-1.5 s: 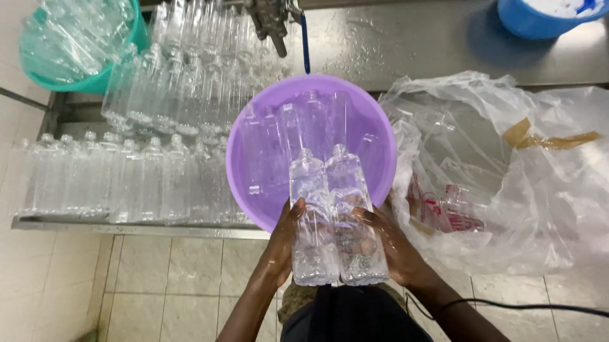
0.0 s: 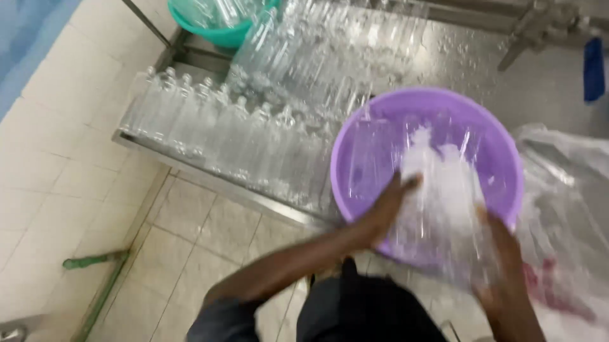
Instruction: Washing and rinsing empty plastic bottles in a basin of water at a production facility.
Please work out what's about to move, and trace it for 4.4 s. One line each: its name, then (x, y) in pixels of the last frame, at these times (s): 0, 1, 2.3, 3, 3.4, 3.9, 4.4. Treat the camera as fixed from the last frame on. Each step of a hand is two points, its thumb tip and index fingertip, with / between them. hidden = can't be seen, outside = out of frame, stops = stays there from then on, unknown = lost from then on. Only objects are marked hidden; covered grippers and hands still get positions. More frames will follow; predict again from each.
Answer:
clear plastic bottle: (419, 198) (407, 223) (432, 179) (238, 150) (175, 124) hidden hidden
clear plastic bottle: (462, 211) (448, 242) (497, 209) (278, 154) (196, 127) hidden hidden
left hand: (419, 171)/(395, 167) (409, 194)/(387, 195) (406, 208)/(417, 154) (212, 129)/(255, 135) (178, 124)/(170, 116) (173, 125)/(172, 123) (373, 194)/(369, 168)
right hand: (513, 287)/(503, 268) (480, 243)/(463, 246) (481, 218)/(486, 213) (277, 146)/(290, 152) (179, 121)/(215, 126) (284, 172)/(288, 169) (415, 213)/(457, 197)

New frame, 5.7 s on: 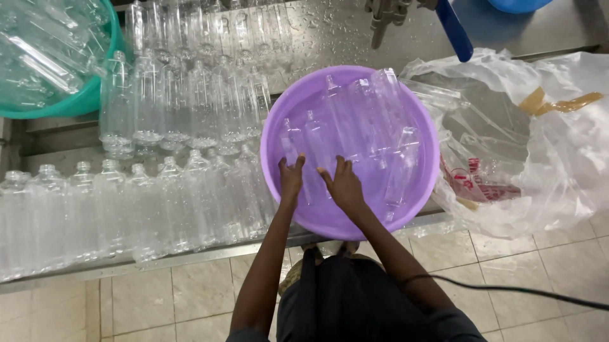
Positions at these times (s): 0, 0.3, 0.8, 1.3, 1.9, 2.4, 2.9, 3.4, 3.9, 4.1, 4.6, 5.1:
clear plastic bottle: (296, 161) (303, 165) (311, 157) (311, 155) stops
clear plastic bottle: (322, 152) (326, 158) (334, 147) stops
left hand: (304, 155)/(284, 159) (315, 163)/(291, 164) (327, 159)/(301, 156) (329, 158)/(299, 156) (329, 159)/(300, 158) (328, 158)/(300, 157) (330, 158)/(301, 158) stops
right hand: (319, 169)/(336, 158) (317, 185)/(342, 158) (321, 177)/(336, 171) (323, 172)/(339, 161) (325, 174)/(344, 146) (321, 179)/(343, 182) (322, 177)/(340, 172) (325, 174)/(345, 145) (327, 177)/(341, 164) (326, 177)/(347, 187) stops

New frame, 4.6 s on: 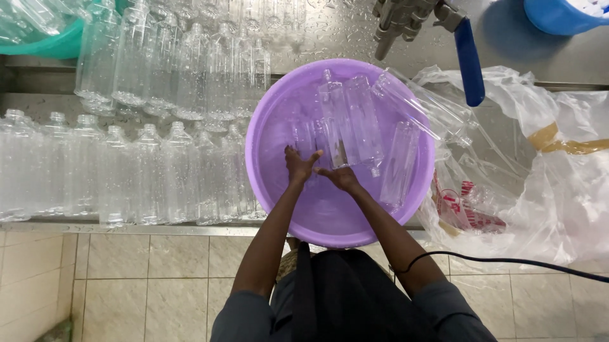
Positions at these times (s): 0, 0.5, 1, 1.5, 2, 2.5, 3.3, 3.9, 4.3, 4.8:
clear plastic bottle: (302, 143) (302, 142) (301, 142) (302, 142) (290, 166) (292, 168) (341, 194) (331, 160) (343, 180) (324, 210)
clear plastic bottle: (324, 143) (324, 142) (324, 143) (325, 142) (318, 165) (329, 170) (396, 197) (374, 162) (391, 161) (373, 204)
left hand: (321, 152)/(291, 145) (323, 150)/(294, 147) (322, 152)/(290, 148) (320, 152)/(290, 146) (297, 159)/(273, 157) (284, 153)/(280, 152) (336, 179)/(309, 163) (327, 148)/(319, 142) (327, 157)/(321, 149) (321, 181)/(311, 165)
right hand: (311, 173)/(333, 182) (311, 171)/(331, 184) (311, 169)/(333, 180) (312, 169)/(334, 184) (320, 174)/(318, 178) (344, 169)/(330, 164) (419, 258)/(408, 203) (391, 222)/(395, 167) (378, 164)/(391, 183) (398, 212)/(357, 224)

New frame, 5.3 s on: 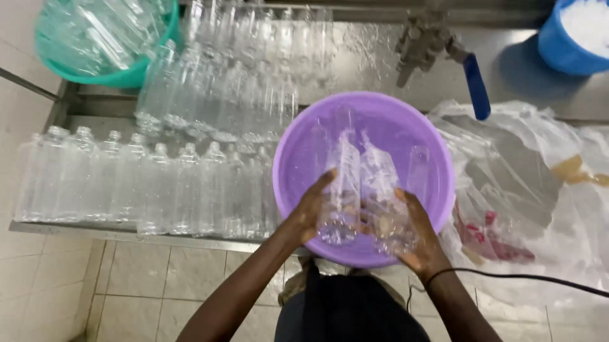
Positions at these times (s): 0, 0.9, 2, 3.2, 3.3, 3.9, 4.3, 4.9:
clear plastic bottle: (341, 190) (343, 165) (115, 185) hidden hidden hidden hidden hidden
clear plastic bottle: (385, 198) (413, 174) (162, 182) hidden hidden hidden hidden hidden
clear plastic bottle: (349, 154) (349, 154) (349, 154) (349, 154) (349, 154) (338, 163) stops
clear plastic bottle: (379, 155) (379, 155) (379, 155) (360, 155) (373, 142) (362, 165) stops
left hand: (326, 175)/(333, 182) (319, 150)/(336, 148) (130, 190)/(98, 175) (332, 158)/(312, 150) (332, 158)/(315, 153) (352, 166)/(330, 163) (347, 171)/(328, 164) (352, 175)/(335, 166)
right hand: (419, 200)/(398, 203) (437, 182)/(380, 178) (149, 198)/(183, 182) (368, 171)/(370, 139) (370, 165)/(390, 130) (355, 168)/(376, 155) (346, 177)/(373, 157) (345, 176)/(372, 153)

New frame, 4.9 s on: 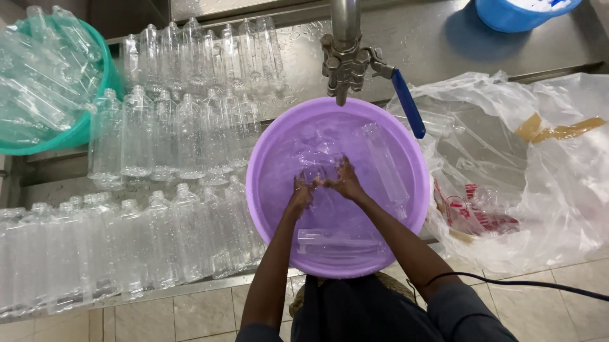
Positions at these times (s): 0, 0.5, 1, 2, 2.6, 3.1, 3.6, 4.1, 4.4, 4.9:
left hand: (323, 182)/(306, 174) (322, 177)/(293, 174) (322, 181)/(296, 176) (319, 180)/(294, 176) (321, 180)/(293, 176) (322, 177)/(297, 175) (322, 177)/(297, 174) (321, 178)/(297, 176) (322, 178)/(294, 176) (310, 170)/(294, 174)
right hand: (316, 185)/(338, 155) (318, 184)/(336, 157) (318, 184)/(337, 157) (318, 184)/(339, 156) (319, 184)/(341, 156) (320, 183)/(341, 155) (320, 184)/(342, 156) (319, 183)/(341, 155) (319, 182)/(343, 154) (333, 165)/(346, 152)

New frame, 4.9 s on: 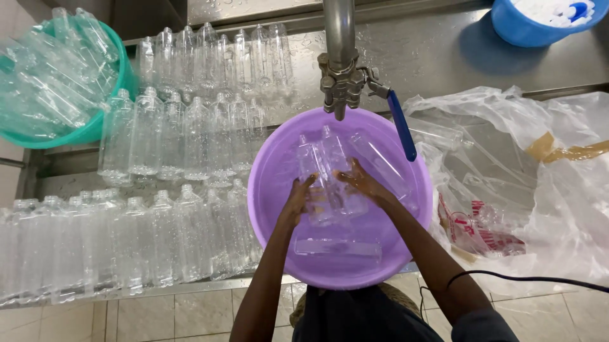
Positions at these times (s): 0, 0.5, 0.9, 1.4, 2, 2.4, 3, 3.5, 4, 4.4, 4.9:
clear plastic bottle: (314, 182) (328, 216) (317, 215) (322, 220) (322, 243) (303, 226) (299, 212) (269, 216) (160, 253) (129, 238) (129, 238)
clear plastic bottle: (343, 174) (366, 212) (353, 215) (363, 218) (366, 237) (335, 236) (340, 227) (337, 220) (197, 241) (161, 230) (161, 230)
clear plastic bottle: (338, 250) (338, 250) (338, 250) (338, 250) (338, 250) (338, 250) (338, 250) (338, 250) (338, 250) (338, 250) (318, 222)
clear plastic bottle: (381, 166) (381, 166) (381, 166) (381, 166) (381, 166) (381, 166) (381, 166) (381, 166) (381, 166) (381, 166) (368, 189)
left hand: (314, 176)/(299, 179) (312, 194)/(311, 191) (307, 195)/(300, 188) (310, 207)/(301, 192) (299, 214)/(293, 195) (293, 210)/(288, 201) (272, 197)/(289, 193) (251, 198)/(288, 192) (166, 261)/(152, 246) (153, 246)/(118, 237) (325, 205)/(283, 204)
right hand: (337, 172)/(352, 159) (387, 224)/(369, 199) (362, 259)/(361, 198) (391, 228)/(380, 221) (368, 218)/(353, 221) (357, 285)/(352, 221) (364, 206)/(325, 216) (372, 203)/(309, 214) (198, 249)/(217, 235) (221, 247)/(218, 227) (382, 195)/(365, 169)

